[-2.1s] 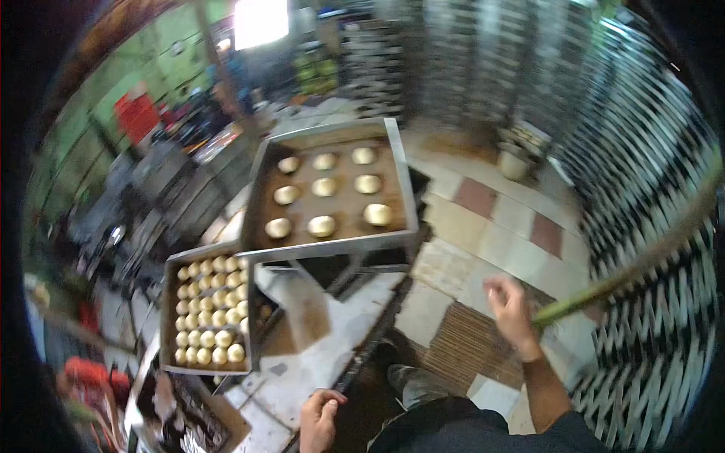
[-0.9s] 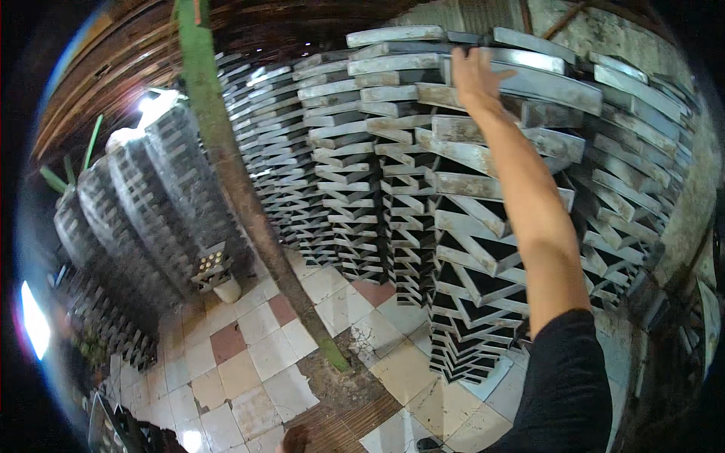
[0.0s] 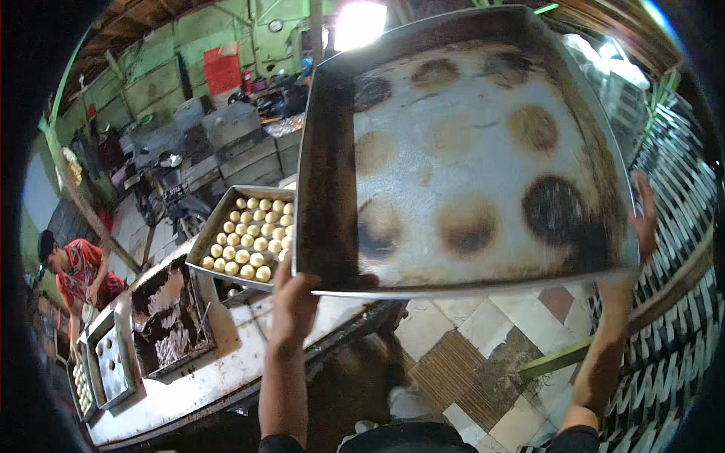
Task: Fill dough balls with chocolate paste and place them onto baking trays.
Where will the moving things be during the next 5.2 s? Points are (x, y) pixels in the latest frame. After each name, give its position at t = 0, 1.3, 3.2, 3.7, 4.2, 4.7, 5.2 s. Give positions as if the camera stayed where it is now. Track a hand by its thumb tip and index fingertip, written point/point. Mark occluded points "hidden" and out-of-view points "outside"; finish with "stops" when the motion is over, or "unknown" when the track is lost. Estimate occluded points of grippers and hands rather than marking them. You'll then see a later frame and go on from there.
stained metal baking tray: (464, 159) (403, 178) (387, 176) (404, 173) (393, 162) (389, 160) (387, 154)
metal tray of filled buns: hidden (355, 211) (415, 228) (353, 202) (335, 190) stops
dough ball: (263, 273) (263, 273) (263, 273) (263, 273) (263, 273) (262, 276) (224, 314)
left hand: (305, 272)/(308, 239) (325, 193)/(320, 191) (356, 255)/(343, 243) (376, 242)/(349, 215) (304, 251)/(301, 244) (265, 280)/(260, 277) (247, 324)/(252, 322)
right hand: (603, 234)/(626, 218) (457, 228)/(462, 214) (443, 224)/(451, 219) (455, 224)/(460, 205) (389, 217)/(401, 197) (376, 214)/(402, 201) (224, 317)/(228, 309)

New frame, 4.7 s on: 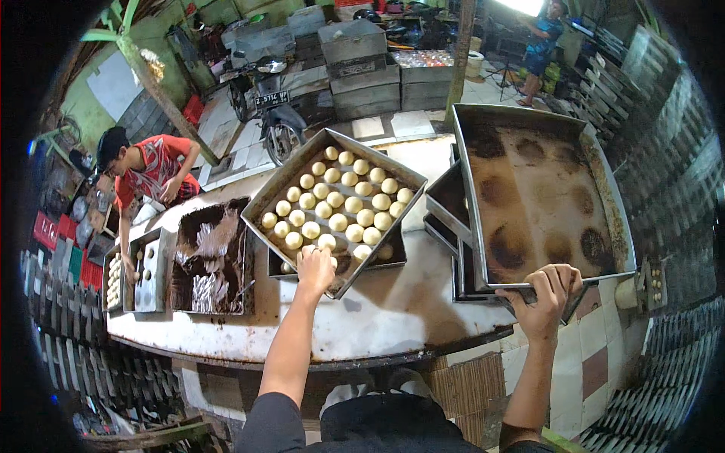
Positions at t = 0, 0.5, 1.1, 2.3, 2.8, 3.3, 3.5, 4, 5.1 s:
small metal spatula: (244, 290) (244, 290) (220, 296) (210, 307) (246, 300) stops
dough ball: (328, 263) (256, 328) (193, 336) (205, 308) (212, 333) (322, 381) (287, 379) (277, 356) (510, 238)
left hand: (332, 264)/(328, 256) (288, 332)/(296, 328) (202, 336)/(210, 338) (206, 313)/(217, 308) (226, 342)/(230, 326) (334, 377)/(328, 357) (291, 361)/(303, 343) (276, 344)/(294, 347) (366, 251)/(357, 242)
right hand: (495, 291)/(533, 287) (261, 329)/(269, 314) (229, 301)/(227, 297) (215, 310)/(217, 309) (226, 338)/(223, 321) (342, 368)/(344, 356) (311, 375)/(309, 368) (288, 355)/(286, 345) (518, 254)/(523, 241)

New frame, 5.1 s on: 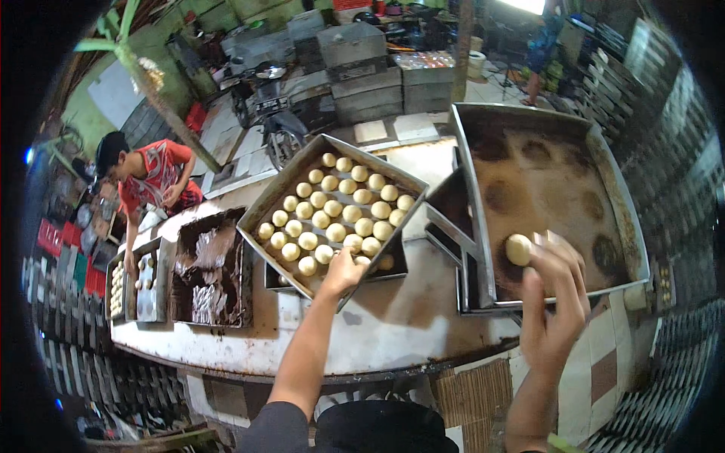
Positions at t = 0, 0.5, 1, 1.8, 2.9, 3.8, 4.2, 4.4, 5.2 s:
small metal spatula: (246, 312) (246, 312) (247, 301) (218, 320) hidden (239, 317) stops
dough ball: (360, 263) (275, 324) (219, 332) (226, 321) (315, 339) (295, 342) (489, 293) (591, 247) (564, 257)
dough ball: (324, 254) (324, 254) (324, 254) (324, 254) (324, 254) (324, 254) (324, 254) (324, 254) (270, 368)
left hand: (368, 263)/(359, 253) (287, 324)/(292, 314) (215, 330)/(224, 328) (219, 325)/(229, 321) (306, 345)/(308, 322) (280, 326)/(301, 335) (430, 371)/(461, 329) (428, 318)/(443, 272) (278, 366)/(286, 365)
right hand: (525, 269)/(530, 254) (261, 315)/(265, 313) (250, 309)/(252, 307) (219, 324)/(219, 322) (320, 346)/(322, 320) (296, 343)/(293, 336) (439, 370)/(436, 326) (572, 270)/(584, 238) (237, 306)/(244, 305)

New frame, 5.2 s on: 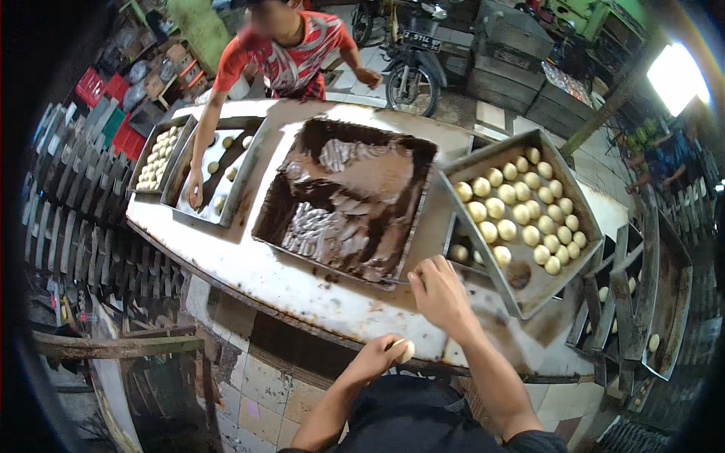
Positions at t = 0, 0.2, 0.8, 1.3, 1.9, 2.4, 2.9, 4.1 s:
small metal spatula: (394, 282) (381, 274) (370, 256) (353, 276) (398, 280) (398, 280) (398, 280) hidden
dough ball: (403, 350) (347, 332) (301, 313) (348, 271) (473, 371) (550, 399) (486, 361) (661, 345)
dough ball: (502, 256) (502, 256) (502, 256) (502, 256) (502, 256) (502, 256) (502, 256) (484, 249)
left hand: (411, 348)/(410, 344) (350, 336)/(356, 328) (305, 313)/(306, 303) (323, 263)/(340, 263) (477, 377)/(483, 354) (566, 411)/(569, 402) (512, 356)/(512, 356) (495, 266)/(487, 247)
right hand: (421, 277)/(426, 277) (394, 275)/(398, 273) (379, 265)/(376, 260) (362, 280)/(363, 275) (490, 395)/(493, 377) (563, 416)/(566, 411) (513, 374)/(521, 363) (664, 371)/(661, 365)

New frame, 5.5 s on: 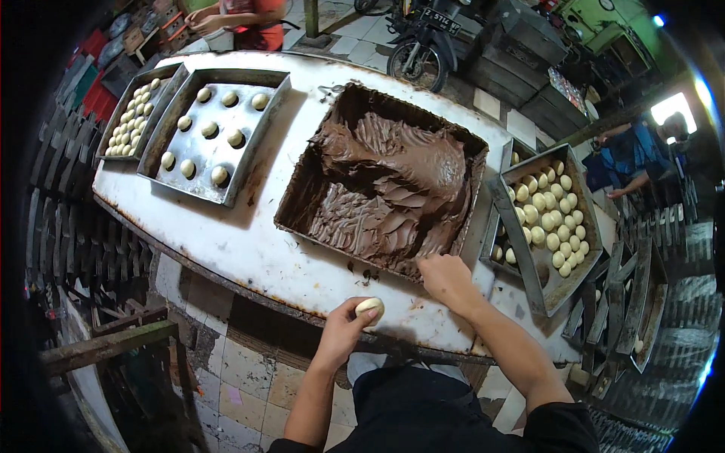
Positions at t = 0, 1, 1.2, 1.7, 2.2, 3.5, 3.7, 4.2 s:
dough ball: (369, 308) (507, 361) (548, 379) (567, 374) (542, 343) (640, 300) stops
dough ball: (557, 259) (557, 259) (557, 259) (557, 259) (557, 259) (547, 249) (557, 284) (366, 341)
left hand: (375, 310)/(375, 302) (505, 363)/(505, 342) (551, 370)/(550, 358) (576, 372)/(579, 358) (558, 336)/(549, 341) (539, 257)/(541, 241) (555, 287)/(549, 274) (373, 344)/(365, 322)
right hand: (434, 270)/(430, 269) (520, 370)/(522, 355) (554, 391)/(562, 382) (573, 378)/(577, 373) (550, 346)/(555, 337) (621, 341)/(625, 321) (638, 330)/(644, 319) (437, 270)/(433, 265)

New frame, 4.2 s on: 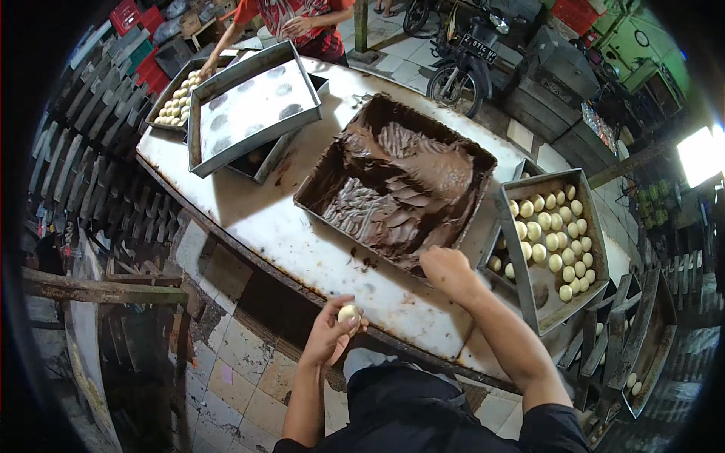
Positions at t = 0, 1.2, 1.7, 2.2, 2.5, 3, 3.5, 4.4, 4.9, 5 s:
small metal spatula: (419, 263) (392, 250) (431, 271) stops
dough ball: (348, 315) (364, 227) (481, 358) (560, 427) (537, 399) (496, 354) (570, 357) (644, 351) stops
dough ball: (538, 253) (538, 253) (538, 253) (538, 253) (538, 253) (538, 253) (538, 253) (544, 269) (411, 296) (368, 276)
left hand: (354, 321)/(354, 301) (340, 229)/(363, 229) (489, 387)/(490, 342) (568, 441)/(571, 421) (551, 398)/(552, 393) (507, 348)/(507, 349) (602, 430)/(612, 419) (547, 268)/(539, 264) (411, 292)/(417, 291) (368, 277)/(378, 275)
right hand: (431, 268)/(429, 263) (410, 258)/(414, 256) (491, 386)/(486, 339) (561, 440)/(575, 424) (545, 418)/(554, 410) (507, 357)/(509, 348) (605, 427)/(606, 402) (591, 377)/(592, 373) (455, 276)/(454, 274) (445, 271)/(448, 267)

